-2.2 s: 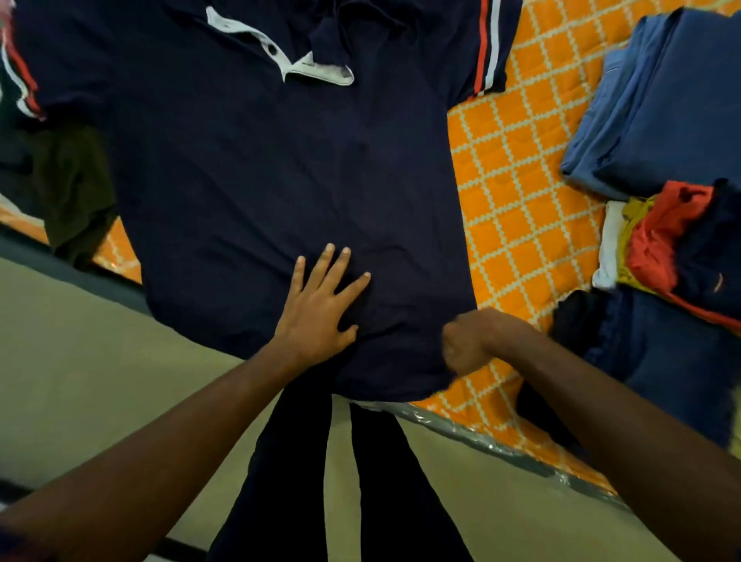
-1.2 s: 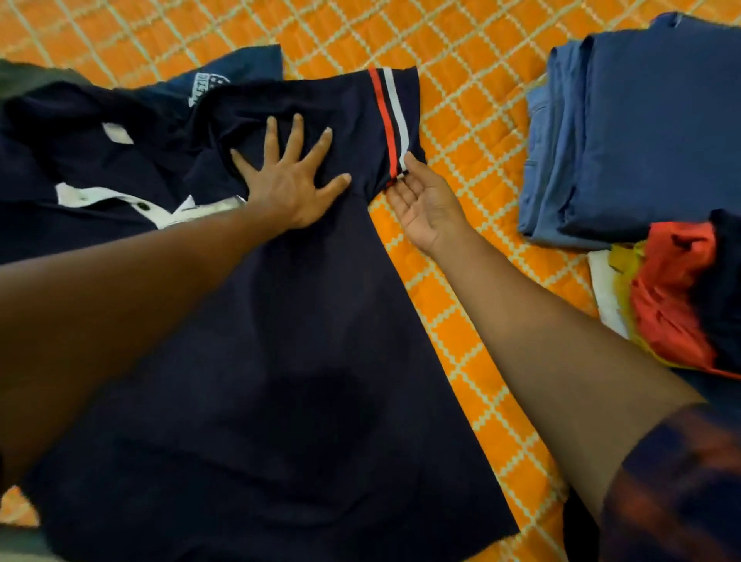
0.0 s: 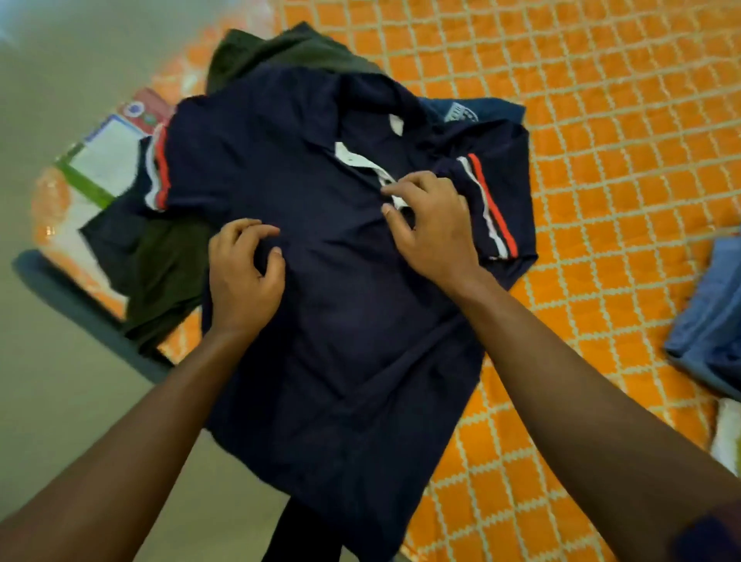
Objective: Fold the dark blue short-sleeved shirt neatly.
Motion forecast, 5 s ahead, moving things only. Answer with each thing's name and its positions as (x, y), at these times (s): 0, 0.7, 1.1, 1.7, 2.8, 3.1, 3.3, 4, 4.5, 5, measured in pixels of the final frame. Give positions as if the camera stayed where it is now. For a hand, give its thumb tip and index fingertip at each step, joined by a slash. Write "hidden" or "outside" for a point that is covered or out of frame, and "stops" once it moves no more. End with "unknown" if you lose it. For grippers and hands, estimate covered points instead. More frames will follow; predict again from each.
dark blue polo shirt: (342, 290) (324, 276) (323, 266) (320, 296) (336, 317) (352, 351) (367, 383) (343, 329) (345, 353) (452, 344)
left hand: (275, 253)/(276, 236) (156, 177)/(171, 191) (149, 176)/(143, 164) (238, 319)/(204, 292) (345, 450)/(324, 411) (457, 553)/(450, 540) (500, 555)/(494, 553) (243, 442)/(228, 439) (234, 493)/(216, 494) (500, 522)/(492, 504)
right hand: (387, 204)/(386, 192) (188, 135)/(165, 100) (177, 121)/(172, 127) (251, 174)/(244, 165) (382, 429)/(362, 396) (478, 469)/(474, 446) (559, 503)/(570, 517) (199, 169)/(238, 119) (291, 136)/(286, 133) (536, 151)/(523, 145)

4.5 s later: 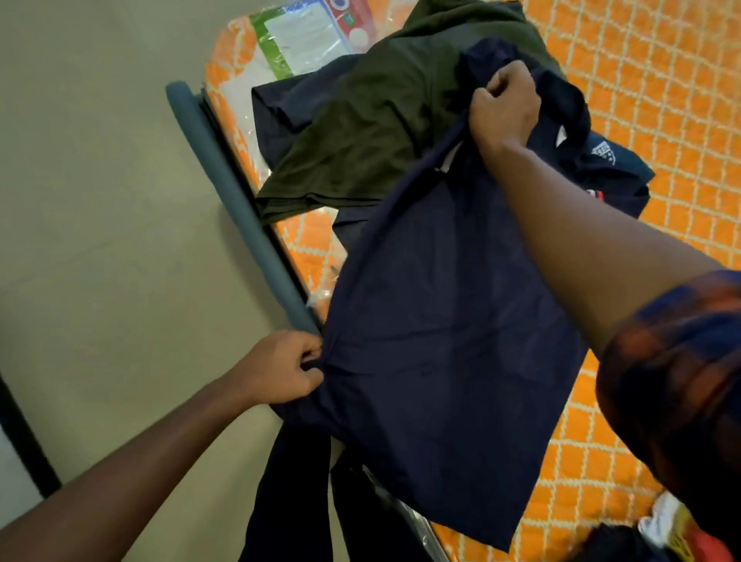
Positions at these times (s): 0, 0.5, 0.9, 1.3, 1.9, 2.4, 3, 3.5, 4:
dark blue polo shirt: (457, 301) (531, 327) (539, 345) (542, 348) (539, 384) (465, 527) (525, 443) (534, 413) (539, 504)
left hand: (313, 371)/(299, 366) (507, 480)/(509, 465) (557, 492)/(549, 454) (445, 411)/(428, 372) (437, 436)/(429, 429) outside (552, 327)/(541, 327) (432, 470)/(455, 429) (474, 454)/(483, 461)
right hand: (488, 101)/(491, 97) (661, 213)/(654, 203) (658, 262)/(672, 255) (516, 449)/(554, 434) (509, 498)/(503, 492) outside (683, 465)/(646, 437) (475, 510)/(486, 464) (551, 536)/(559, 551)

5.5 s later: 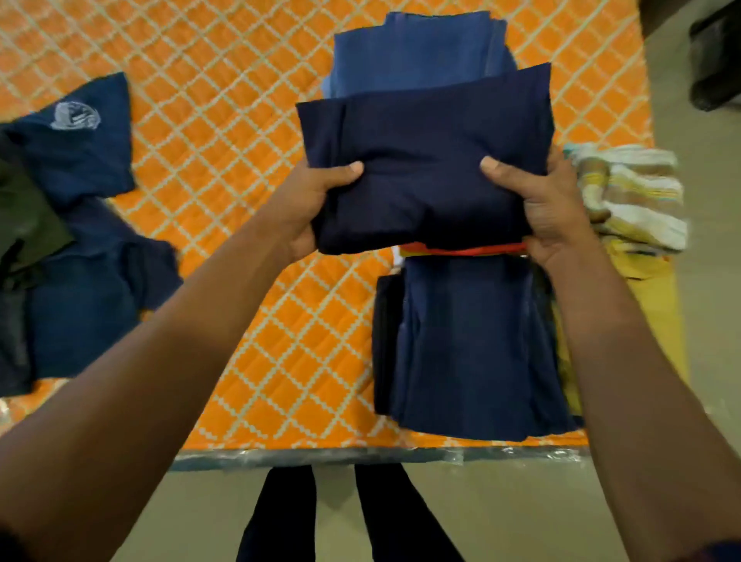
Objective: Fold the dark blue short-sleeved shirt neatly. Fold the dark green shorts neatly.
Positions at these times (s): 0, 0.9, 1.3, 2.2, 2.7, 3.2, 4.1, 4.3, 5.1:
dark blue polo shirt: (428, 162) (489, 184) (380, 193) hidden hidden hidden hidden hidden hidden
dark green shorts: (23, 220) (23, 220) (23, 220) (69, 220) (220, 379) (246, 362) (266, 355) (256, 350) (145, 370)
left hand: (362, 179)/(364, 155) (343, 199)/(348, 190) (57, 339)/(58, 322) outside (116, 423)/(122, 424) outside outside outside outside
right hand: (478, 172)/(493, 140) (417, 208)/(419, 199) (150, 308)/(146, 294) (14, 262)/(15, 270) (172, 435)/(178, 431) (0, 330)/(11, 282) (17, 389)/(42, 351) outside/(12, 351) outside

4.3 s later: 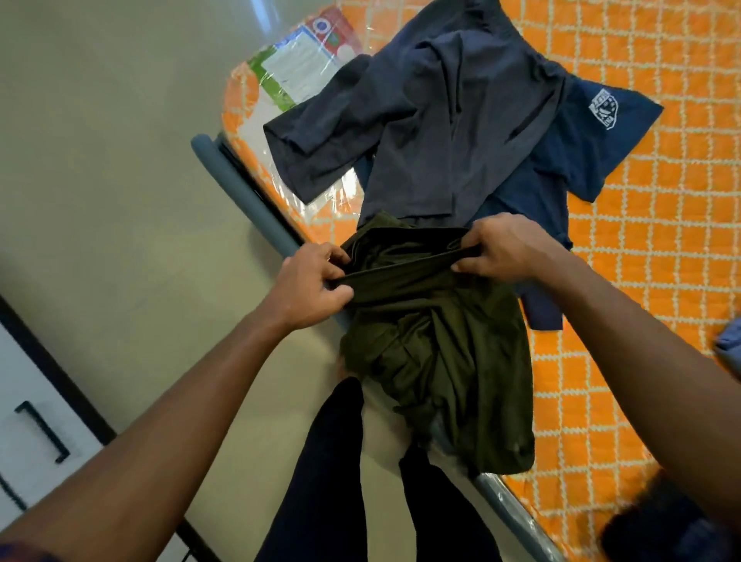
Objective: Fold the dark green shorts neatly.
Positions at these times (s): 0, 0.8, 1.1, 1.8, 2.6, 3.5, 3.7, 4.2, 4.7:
dark green shorts: (440, 336) (436, 429) outside outside outside outside outside outside outside
left hand: (350, 288)/(348, 292) (160, 421)/(178, 406) outside outside outside outside outside outside outside
right hand: (451, 262)/(456, 256) (562, 259)/(533, 235) (391, 422)/(363, 390) outside (214, 426)/(147, 407) (191, 525)/(179, 457) (148, 498)/(194, 459) outside outside

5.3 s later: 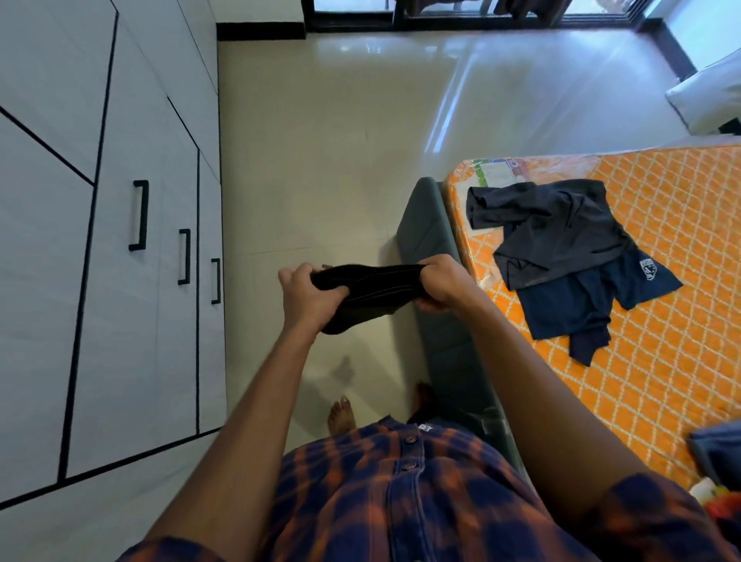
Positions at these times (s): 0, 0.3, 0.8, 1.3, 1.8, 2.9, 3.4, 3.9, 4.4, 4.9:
dark green shorts: (368, 292) (405, 301) (493, 244) outside (573, 312) (529, 294) (541, 309) (648, 422) outside outside
left hand: (347, 290)/(327, 280) (379, 334)/(371, 299) (489, 198)/(487, 189) (688, 149)/(681, 139) (590, 377)/(584, 371) (526, 341)/(539, 319) (511, 338)/(525, 327) (636, 382)/(639, 383) outside (725, 551)/outside
right hand: (431, 281)/(411, 288) (464, 291)/(444, 298) (567, 201)/(567, 207) outside (668, 392)/(678, 398) (566, 328)/(577, 344) (579, 356)/(585, 356) (709, 456)/(713, 459) outside outside

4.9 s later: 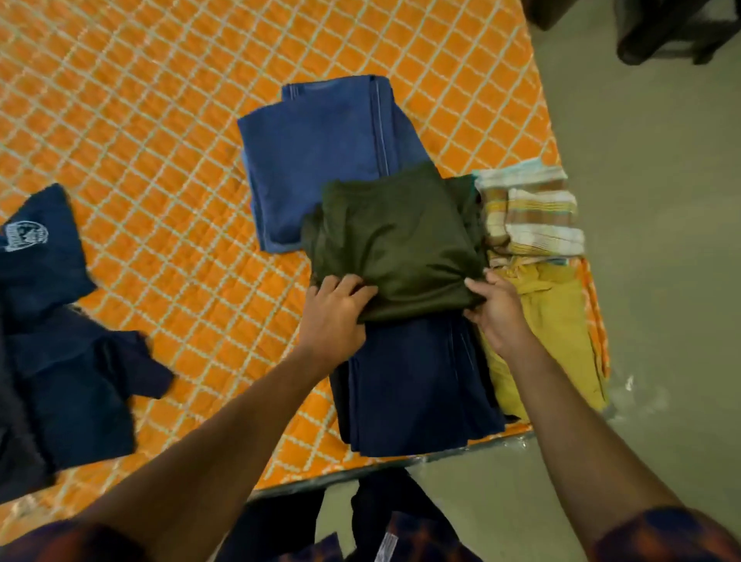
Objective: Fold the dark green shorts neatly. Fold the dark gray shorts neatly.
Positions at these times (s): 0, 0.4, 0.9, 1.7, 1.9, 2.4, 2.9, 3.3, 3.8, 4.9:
dark green shorts: (396, 243) (405, 235) (196, 192) (212, 405) (205, 405) (225, 384) (159, 421) (60, 431) stops
dark gray shorts: (17, 435) (17, 435) (17, 435) (17, 435) (17, 435) (17, 435) (17, 435) outside outside outside
left hand: (354, 331)/(365, 295) (349, 296)/(361, 271) (117, 237)/(130, 177) (234, 430)/(235, 410) (243, 387)/(236, 368) (249, 360)/(225, 324) (122, 395)/(112, 377) (12, 486)/outside outside outside
right hand: (461, 284)/(464, 267) (459, 251)/(459, 236) (286, 145)/(276, 121) (307, 400)/(311, 344) (264, 382)/(258, 361) (270, 341)/(280, 309) (193, 379)/(189, 352) (10, 429)/outside outside (75, 452)/(63, 453)

